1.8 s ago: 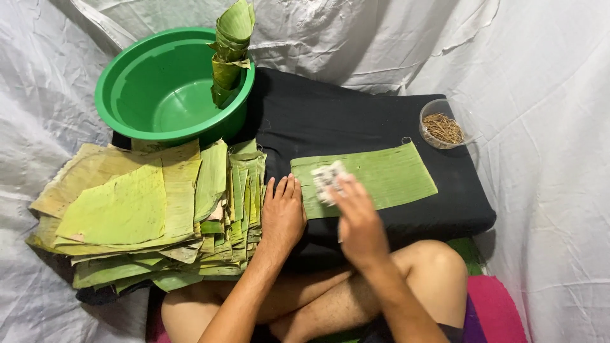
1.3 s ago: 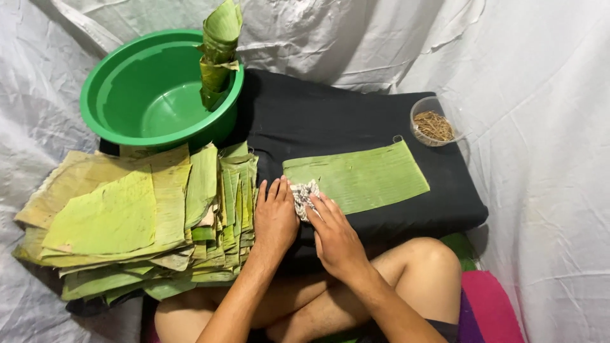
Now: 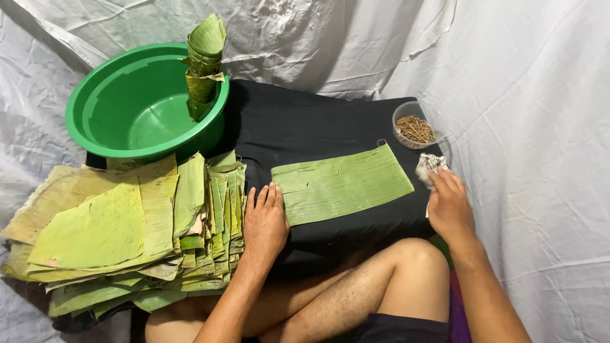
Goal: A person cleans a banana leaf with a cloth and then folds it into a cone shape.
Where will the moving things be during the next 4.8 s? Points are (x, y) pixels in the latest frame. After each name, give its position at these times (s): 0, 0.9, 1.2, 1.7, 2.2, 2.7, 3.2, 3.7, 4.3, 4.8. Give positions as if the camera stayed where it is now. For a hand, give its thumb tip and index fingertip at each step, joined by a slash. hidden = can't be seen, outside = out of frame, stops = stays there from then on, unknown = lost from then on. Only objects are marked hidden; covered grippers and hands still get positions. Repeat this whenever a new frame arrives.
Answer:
white checkered cloth: (431, 171) (446, 195) (446, 195) (446, 195) (446, 195) (431, 175) (406, 154) (270, 167) (368, 152) (365, 154)
green banana leaf piece: (341, 185) (342, 189) (343, 188) (365, 176) (345, 179) (333, 182) stops
left hand: (280, 211)/(277, 190) (284, 208)/(281, 187) (323, 231)/(312, 182) (291, 203)/(285, 190) (281, 178)/(269, 155) (274, 205)/(273, 181) (277, 210)/(273, 183) stops
right hand: (435, 193)/(429, 175) (411, 179)/(412, 159) (418, 178)/(401, 168) (435, 155)/(437, 147) (397, 155)/(401, 146) (418, 188)/(423, 172) (420, 170)/(415, 153) (286, 188)/(272, 171) (376, 174)/(365, 155) (374, 175)/(363, 155)

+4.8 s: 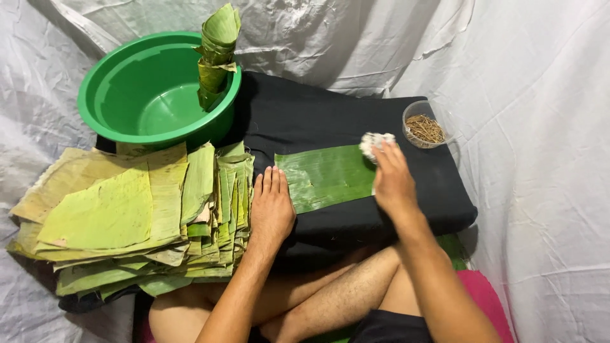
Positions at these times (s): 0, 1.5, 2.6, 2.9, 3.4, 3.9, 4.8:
white checkered cloth: (376, 147) (407, 160) (295, 183) (325, 178) (402, 173) (436, 163) (459, 186)
left hand: (285, 199)/(280, 174) (284, 200)/(280, 173) (283, 199)/(279, 173) (280, 199)/(279, 173) (279, 199)/(279, 174) (281, 202)/(280, 173) (334, 211)/(321, 171)
right hand: (382, 170)/(373, 149) (409, 184)/(402, 165) (305, 211)/(298, 192) (337, 207)/(326, 186) (406, 196)/(401, 177) (428, 186)/(427, 168) (387, 186)/(396, 188)

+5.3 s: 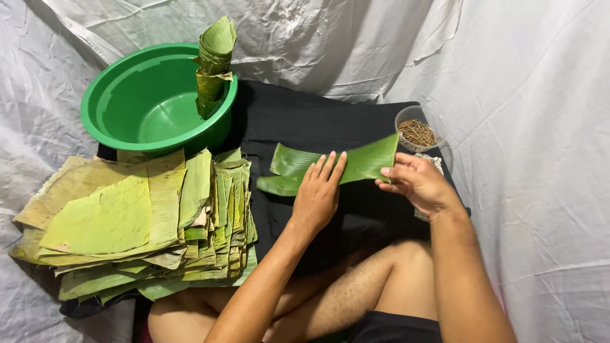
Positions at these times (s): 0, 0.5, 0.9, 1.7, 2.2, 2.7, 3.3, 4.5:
green banana leaf piece: (337, 166) (377, 142) (358, 180) (346, 188) (344, 198) (339, 200) (337, 202) (337, 197)
left hand: (335, 188)/(344, 153) (342, 155)/(362, 119) (342, 160)/(348, 135) (325, 167)/(330, 143) (323, 189)/(328, 157) (315, 185)/(320, 164) (305, 181)/(315, 172) (303, 174)/(309, 162)
right hand: (386, 172)/(383, 160) (418, 142)/(405, 110) (390, 143)/(385, 132) (367, 156)/(361, 147) (371, 162)/(369, 152) (364, 175)/(361, 166) (369, 178)/(366, 171) (363, 178)/(355, 170)

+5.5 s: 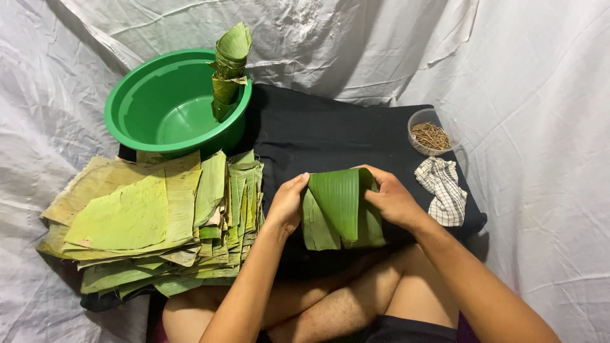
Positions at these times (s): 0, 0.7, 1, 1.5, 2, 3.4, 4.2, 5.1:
green banana leaf piece: (340, 207) (330, 196) (336, 201) (329, 211) (331, 213) (325, 208) (323, 200) (342, 162)
left hand: (303, 176)/(309, 175) (291, 174)/(303, 174) (294, 176)/(301, 173) (305, 180)/(316, 189) (309, 182)/(310, 180) (312, 181)/(315, 186) (300, 183)/(311, 182) (341, 211)/(335, 176)
right hand: (356, 194)/(346, 179) (341, 201)/(341, 195) (348, 192)/(349, 183) (352, 196)/(336, 196) (354, 198)/(347, 189) (350, 197)/(331, 192) (331, 199)/(334, 195) (353, 169)/(353, 166)

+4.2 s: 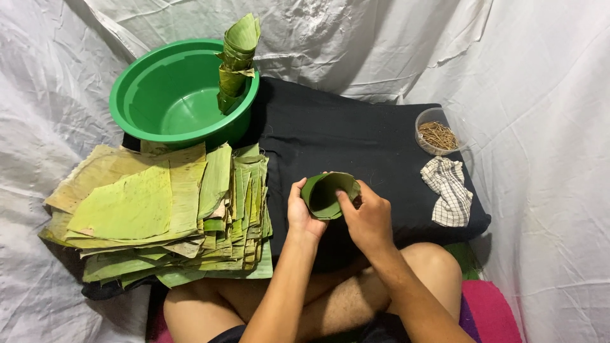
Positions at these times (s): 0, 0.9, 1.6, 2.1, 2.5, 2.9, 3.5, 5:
green banana leaf piece: (329, 195) (349, 157) (327, 168) (334, 190) (336, 192) (336, 176) (325, 177) (334, 178)
left hand: (306, 177)/(317, 176) (349, 207)/(344, 171) (348, 193)/(338, 188) (342, 187)/(343, 181) (344, 205)/(343, 183) (352, 189)/(315, 169) (354, 216)/(338, 181) (344, 215)/(337, 192)
right hand: (338, 194)/(341, 191) (361, 164)/(361, 161) (341, 158)/(344, 174) (344, 180)/(332, 179) (345, 179)/(334, 177) (362, 174)/(352, 166) (345, 189)/(345, 176) (348, 182)/(341, 188)

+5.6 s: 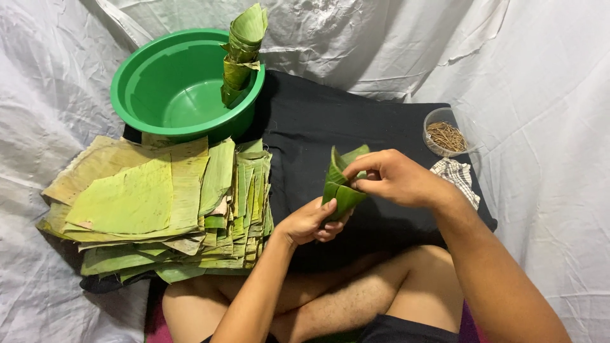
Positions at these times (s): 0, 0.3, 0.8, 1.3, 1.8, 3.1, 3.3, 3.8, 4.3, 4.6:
green banana leaf piece: (342, 187) (340, 182) (355, 187) (358, 183) (349, 181) (347, 181) (347, 181) (345, 181) (350, 174) (355, 175)
left hand: (335, 195)/(341, 210) (316, 186)/(345, 206) (331, 197)/(352, 216) (357, 217)/(351, 202) (355, 217)/(344, 201) (337, 208)/(350, 199) (341, 209)/(341, 202) (335, 208)/(332, 188) (352, 204)/(337, 200) (354, 199)/(349, 197)
right hand: (362, 187)/(345, 188) (394, 160)/(397, 150) (335, 203)/(336, 203) (349, 185)/(347, 186) (343, 192)/(345, 197) (340, 198)/(340, 213) (341, 193)/(342, 203) (344, 196)/(348, 200) (356, 196)/(358, 197) (360, 197)/(363, 196)

